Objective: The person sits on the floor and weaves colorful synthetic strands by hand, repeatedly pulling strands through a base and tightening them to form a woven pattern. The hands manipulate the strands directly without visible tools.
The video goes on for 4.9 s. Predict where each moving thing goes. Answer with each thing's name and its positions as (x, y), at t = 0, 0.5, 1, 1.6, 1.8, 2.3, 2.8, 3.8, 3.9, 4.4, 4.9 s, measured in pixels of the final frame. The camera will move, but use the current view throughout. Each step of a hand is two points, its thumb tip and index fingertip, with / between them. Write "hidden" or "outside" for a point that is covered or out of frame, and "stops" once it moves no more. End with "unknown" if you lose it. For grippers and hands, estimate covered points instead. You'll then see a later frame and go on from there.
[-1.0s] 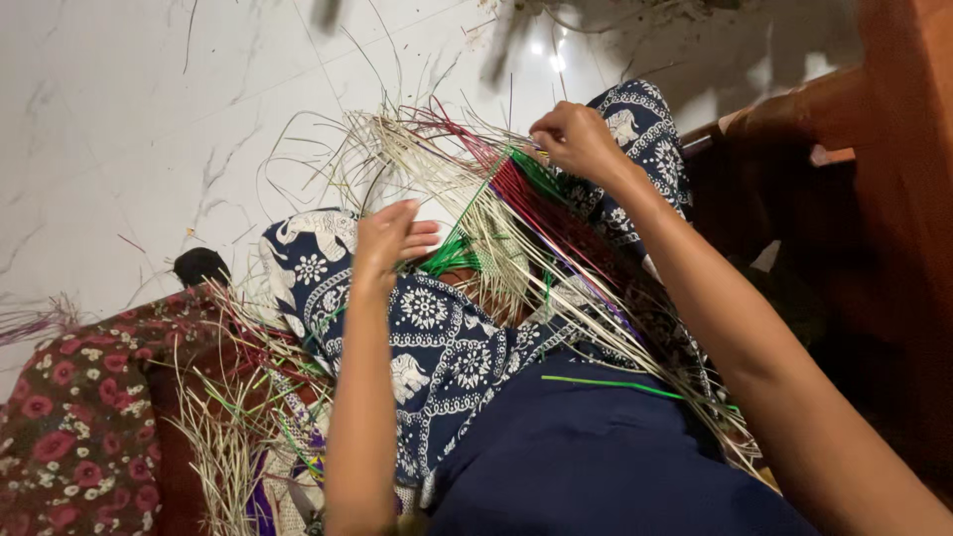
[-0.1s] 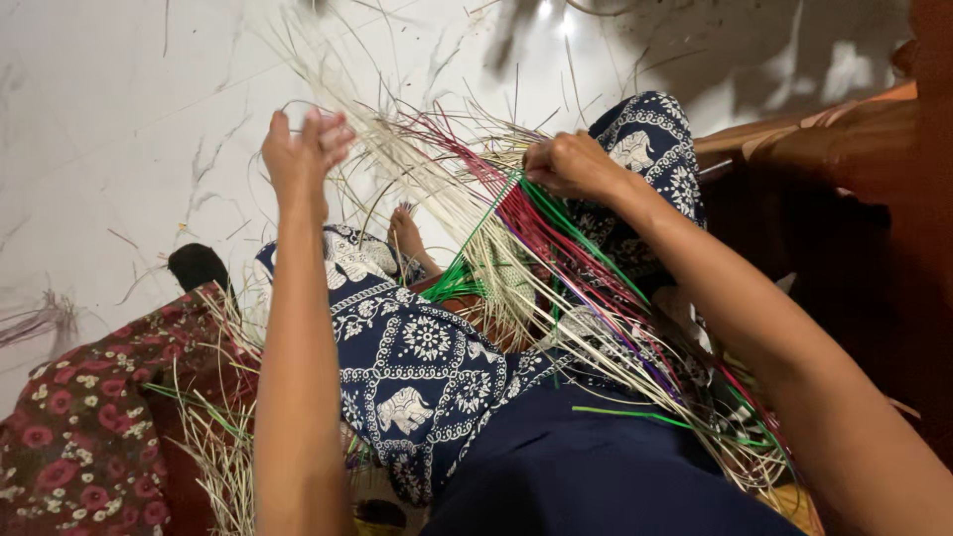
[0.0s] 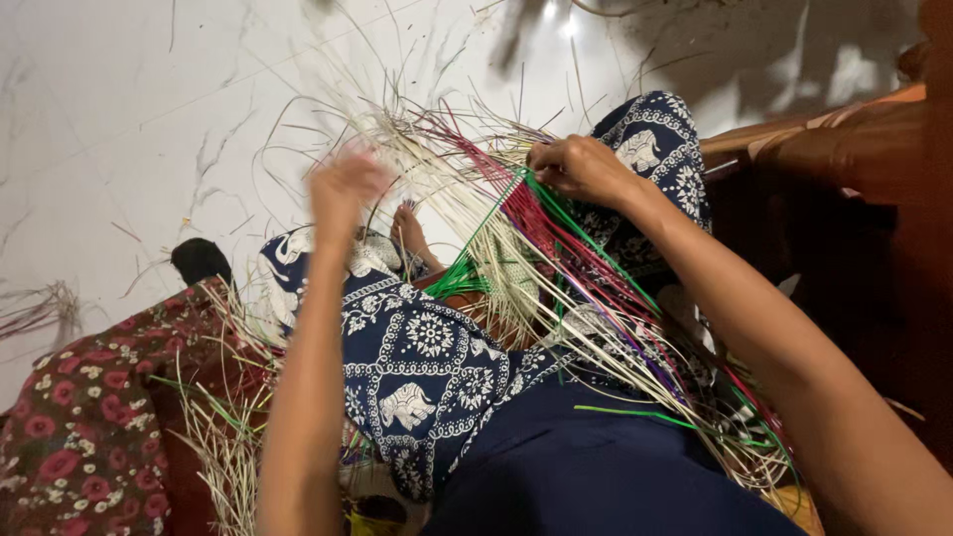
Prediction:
partly woven piece of cream, green and red strands: (494, 231) (489, 237) (491, 234) (489, 234) (487, 235) (487, 232) (487, 234) (486, 251) (484, 252) (486, 236) (483, 246)
left hand: (368, 168)/(370, 157) (459, 252)/(458, 243) (467, 251)/(469, 242) (467, 248)/(467, 241) (466, 248)/(466, 241) (464, 248)/(465, 241) (464, 247)/(463, 241) (461, 252)/(462, 249) (458, 251)/(462, 244) stops
right hand: (538, 176)/(537, 172) (464, 309)/(464, 301) (479, 262)/(484, 256) (480, 256)/(488, 253) (481, 253)/(488, 250) (480, 252)/(490, 249) (484, 262)/(487, 255) (426, 229)/(429, 235) (427, 227)/(431, 226) (480, 261)/(490, 247) (411, 211)/(425, 212)

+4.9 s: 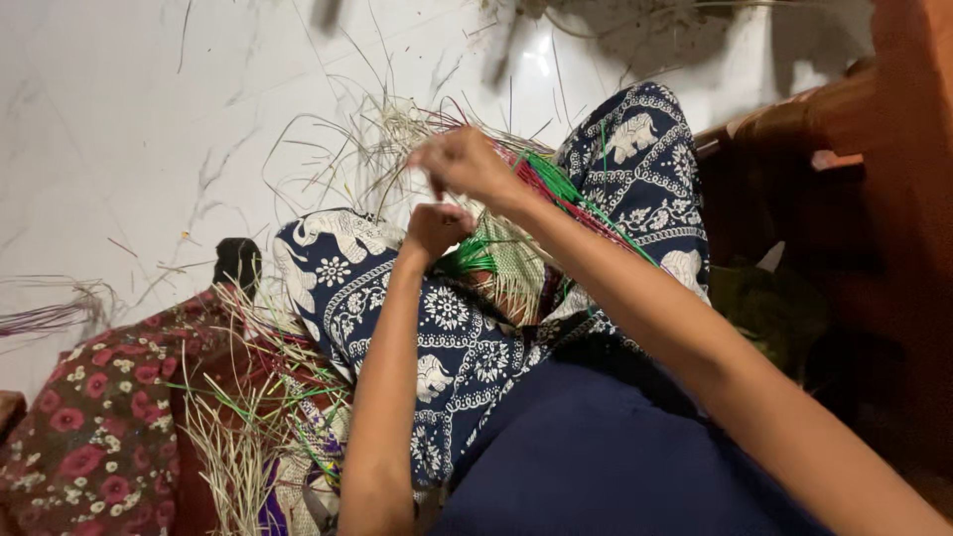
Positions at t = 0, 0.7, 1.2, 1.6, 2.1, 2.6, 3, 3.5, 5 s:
right hand: (430, 180)/(441, 186) (496, 229)/(504, 223) (440, 184)/(450, 184) (469, 220)/(477, 214) (447, 205)/(463, 203) (470, 219)/(485, 212) (501, 226)/(506, 218) (472, 214)/(488, 202) (490, 217)/(499, 205)

